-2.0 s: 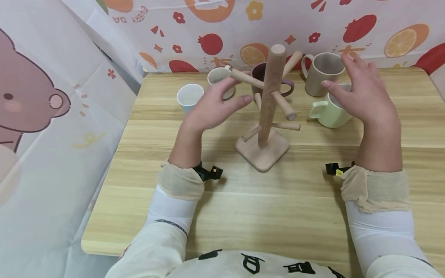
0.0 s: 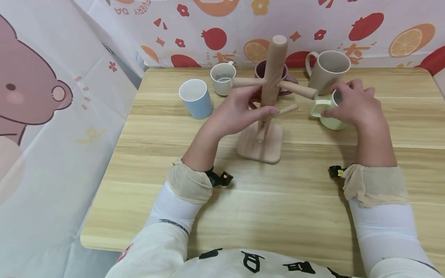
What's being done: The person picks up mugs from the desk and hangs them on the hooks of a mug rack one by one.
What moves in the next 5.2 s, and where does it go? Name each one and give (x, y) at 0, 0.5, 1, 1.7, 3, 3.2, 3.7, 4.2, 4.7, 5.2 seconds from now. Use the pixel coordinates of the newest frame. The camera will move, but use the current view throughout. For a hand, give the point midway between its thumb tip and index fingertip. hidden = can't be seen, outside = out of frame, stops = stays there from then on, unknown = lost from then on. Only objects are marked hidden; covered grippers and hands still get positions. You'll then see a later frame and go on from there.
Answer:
light green ribbed mug: (334, 112) (332, 119) (316, 148) (282, 161) (258, 160) (258, 158) (261, 154) (261, 153) (258, 152) (256, 151)
left hand: (265, 100) (253, 103) (239, 120) (260, 168) (242, 152) (244, 153) (244, 144) stops
right hand: (315, 102) (317, 111) (307, 138) (272, 146) (255, 151) (256, 148) (258, 146) stops

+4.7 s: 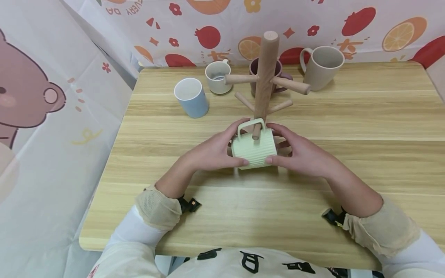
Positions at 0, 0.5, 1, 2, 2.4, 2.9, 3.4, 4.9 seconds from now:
light green ribbed mug: (254, 149) (252, 148) (252, 148) (253, 150) (255, 152) (254, 152) (254, 152) (243, 146)
left hand: (238, 140) (239, 139) (238, 137) (245, 117) (260, 112) (256, 114) (256, 115) (247, 108)
right hand: (254, 141) (254, 141) (255, 141) (255, 140) (255, 141) (280, 109) (264, 59) (237, 63)

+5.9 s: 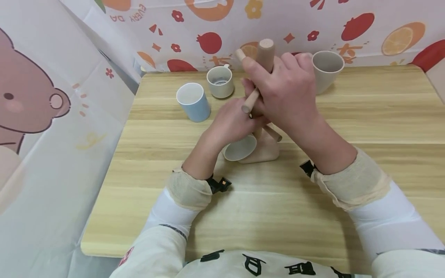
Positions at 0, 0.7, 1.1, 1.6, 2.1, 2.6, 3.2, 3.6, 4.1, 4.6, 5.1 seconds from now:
tall beige mug: (325, 71) (325, 71) (325, 71) (325, 71) (306, 82) (311, 87) (325, 83) (325, 89) (310, 107) (321, 120) (333, 131)
left hand: (257, 109) (253, 111) (254, 108) (254, 106) (255, 108) (252, 115) (254, 111) (255, 105) (256, 105) (240, 136) (290, 150)
right hand: (238, 65) (253, 92) (296, 63) (295, 62) (297, 69) (309, 76) (337, 69) (340, 73) (320, 92) (322, 104) (344, 124)

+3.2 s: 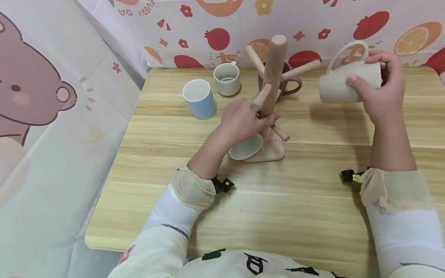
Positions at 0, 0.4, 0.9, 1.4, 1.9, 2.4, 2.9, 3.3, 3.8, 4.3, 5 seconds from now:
tall beige mug: (350, 83) (351, 88) (336, 107) (346, 121) (356, 137) (335, 166) (318, 171) (309, 170) (300, 168) (295, 164) (289, 155)
left hand: (262, 110) (263, 103) (265, 104) (248, 135) (301, 151) (299, 160) (293, 167) (287, 161) (281, 157) (278, 156) (255, 136)
right hand: (349, 68) (354, 72) (332, 92) (334, 105) (359, 126) (333, 149) (306, 140) (293, 136) (284, 135) (278, 133) (273, 133)

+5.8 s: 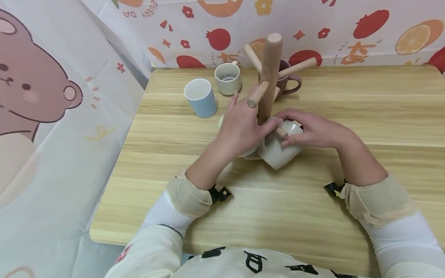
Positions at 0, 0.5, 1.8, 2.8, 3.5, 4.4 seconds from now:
light green ribbed mug: (242, 137) (242, 137) (242, 137) (242, 137) (233, 120) (242, 106)
tall beige mug: (282, 145) (280, 145) (280, 143) (280, 143) (280, 147) (272, 146)
left hand: (264, 102) (260, 101) (259, 103) (260, 103) (270, 110) (268, 114)
right hand: (267, 132) (265, 134) (290, 90) (246, 82) (244, 89) (270, 66)

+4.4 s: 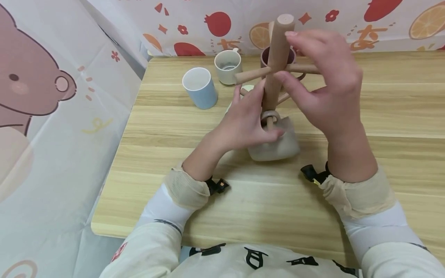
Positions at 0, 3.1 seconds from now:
tall beige mug: (274, 141) (266, 146)
right hand: (273, 53) (254, 64)

